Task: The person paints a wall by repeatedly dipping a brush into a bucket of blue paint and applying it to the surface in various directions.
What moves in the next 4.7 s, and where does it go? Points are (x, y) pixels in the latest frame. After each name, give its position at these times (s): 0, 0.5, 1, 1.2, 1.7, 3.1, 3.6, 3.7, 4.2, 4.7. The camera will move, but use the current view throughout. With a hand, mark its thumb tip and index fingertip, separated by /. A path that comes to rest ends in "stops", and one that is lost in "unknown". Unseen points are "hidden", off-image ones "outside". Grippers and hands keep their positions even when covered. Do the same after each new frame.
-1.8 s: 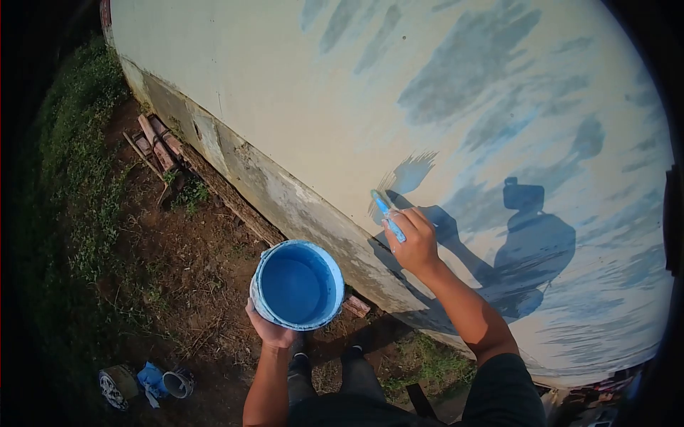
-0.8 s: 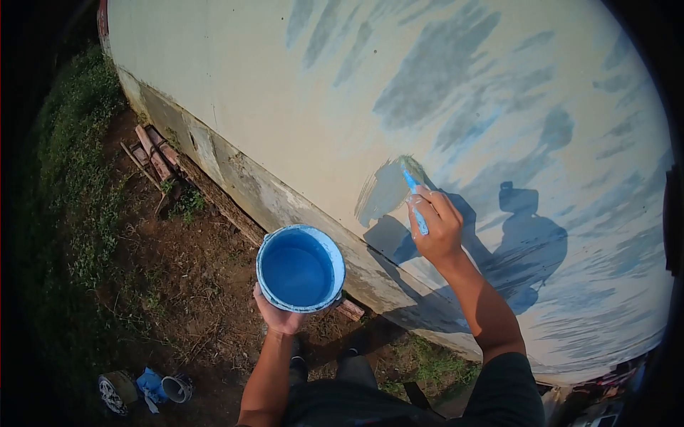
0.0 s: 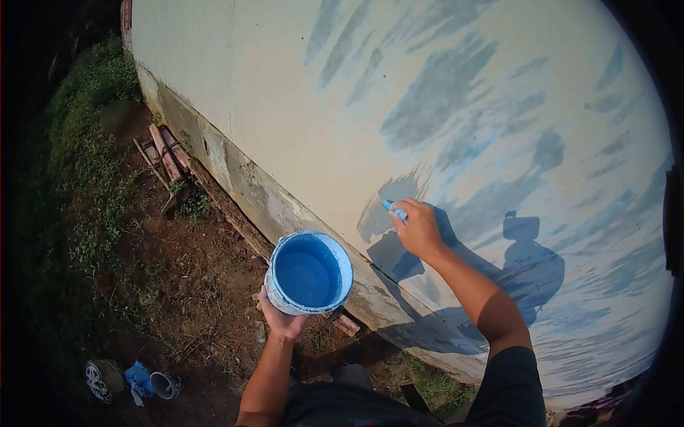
small paint bucket with blue interior: (309, 273) (298, 279) (296, 283) (300, 286) (292, 289) (315, 274) (308, 262) (301, 261) (258, 267) (256, 266)
blue-handled paintbrush: (393, 209) (391, 221) (382, 240) (382, 242) (367, 234) (414, 219) (448, 147) (420, 160) (359, 165) (344, 190)
left hand: (265, 282)/(294, 266) (257, 285)/(281, 269) (258, 290)/(283, 275) (260, 290)/(283, 276) (251, 295)/(275, 279) (275, 285)/(303, 268) (265, 274)/(296, 256) (257, 275)/(289, 256) (222, 284)/(252, 263) (213, 280)/(242, 258)
right hand: (392, 215)/(394, 208) (379, 243)/(378, 237) (380, 257)/(375, 248) (380, 261)/(375, 253) (368, 250)/(362, 240) (412, 240)/(408, 229) (439, 173)/(434, 159) (405, 184)/(402, 179) (357, 172)/(352, 166) (332, 207)/(334, 207)

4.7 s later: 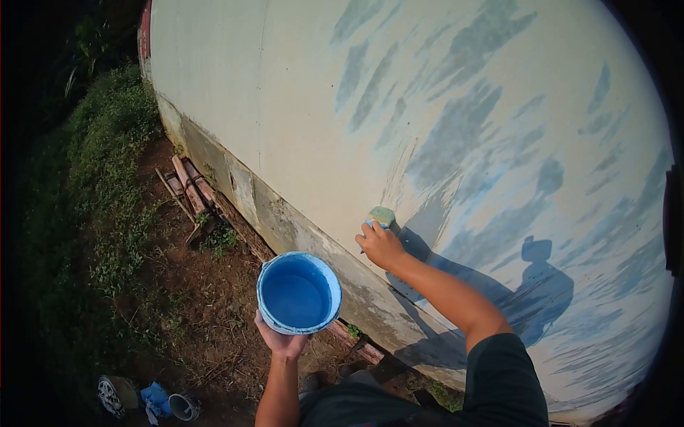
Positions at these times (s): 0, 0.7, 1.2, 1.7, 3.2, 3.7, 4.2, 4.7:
small paint bucket with blue interior: (298, 294) (339, 279) (335, 274) (313, 253) (314, 219) (370, 193) (444, 187) (434, 193)
blue-handled paintbrush: (375, 225) (443, 196) (396, 256) (360, 237) (328, 203) (416, 142) (556, 109) (551, 102)
left hand: (256, 306)/(284, 286) (289, 290)/(319, 266) (278, 278)/(306, 257) (256, 250)/(285, 232) (265, 214)/(305, 209) (318, 186)/(366, 191) (396, 178)/(444, 185) (388, 187)/(434, 194)
right hand: (365, 240)/(367, 240) (452, 197)/(457, 190) (398, 255)/(401, 247) (360, 236)/(365, 231) (330, 218)/(332, 203) (420, 169)/(421, 150) (560, 119)/(562, 107) (552, 121)/(553, 108)

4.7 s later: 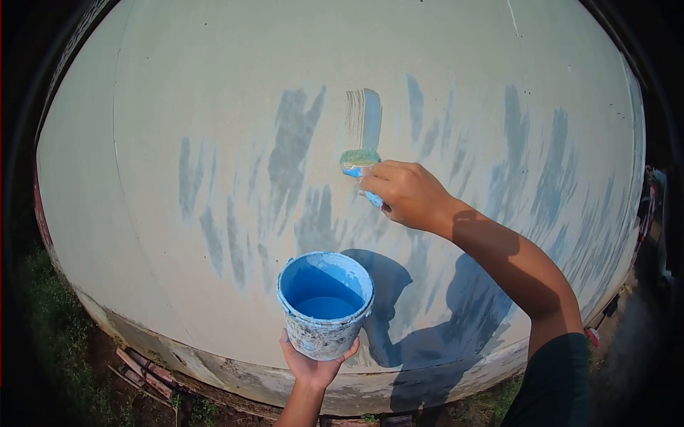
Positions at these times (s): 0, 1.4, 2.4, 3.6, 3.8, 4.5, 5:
small paint bucket with blue interior: (325, 305) hidden (306, 310) (311, 310) (309, 312) (309, 317) (288, 341)
blue-handled paintbrush: (363, 176) (374, 199) (452, 130) (376, 246) (383, 172) (363, 253) (272, 328)
right hand: (373, 190)/(367, 180) (386, 223)/(377, 212) (449, 147)/(450, 138) (386, 264)/(378, 254) (390, 180)/(386, 170) (368, 267)/(366, 260) (274, 330)/(279, 322)

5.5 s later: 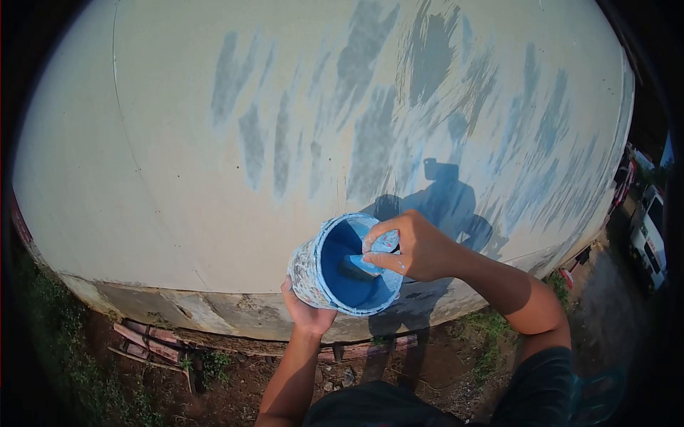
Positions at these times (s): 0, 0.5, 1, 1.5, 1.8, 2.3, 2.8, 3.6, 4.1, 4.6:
small paint bucket with blue interior: (346, 265) (330, 262) (300, 264) (295, 262) (291, 268) (284, 288) (284, 292) (293, 279) (289, 282) (264, 289)
blue-handled paintbrush: (370, 259) (354, 249) (309, 261) (328, 152) (348, 110) (339, 249) (348, 212) (361, 238) (356, 188) (312, 190)
left hand: (285, 273)/(317, 251) (279, 281)/(315, 258) (254, 283)/(291, 261) (251, 285)/(286, 262) (252, 291)/(284, 267) (248, 311)/(275, 286) (247, 312)/(275, 289) (260, 300)/(289, 276) (261, 303)/(288, 279) (235, 310)/(262, 286)
right hand: (368, 263)/(372, 251) (369, 259)/(357, 243) (326, 282)/(315, 262) (337, 158)/(337, 148) (355, 128)/(352, 113) (344, 262)/(337, 253) (354, 235)/(346, 227) (368, 258)/(359, 250) (359, 212)/(353, 201) (324, 204)/(312, 196)

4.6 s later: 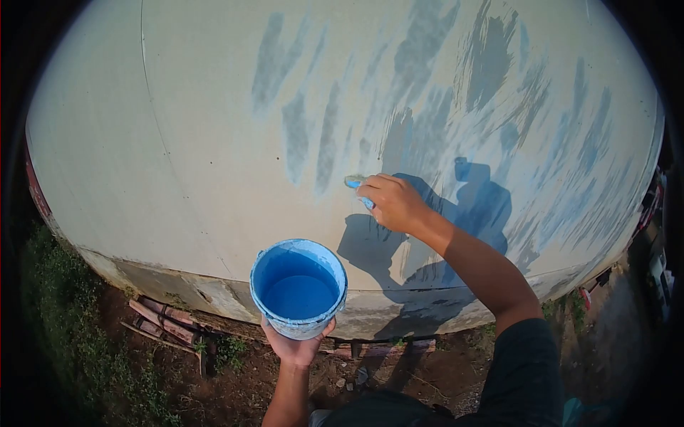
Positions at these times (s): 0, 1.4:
small paint bucket with blue interior: (298, 288) (250, 263)
blue-handled paintbrush: (360, 189) (312, 164)
left hand: (266, 308)/(296, 285) (219, 281)/(251, 260)
right hand: (371, 205)/(360, 196) (325, 178)/(315, 167)

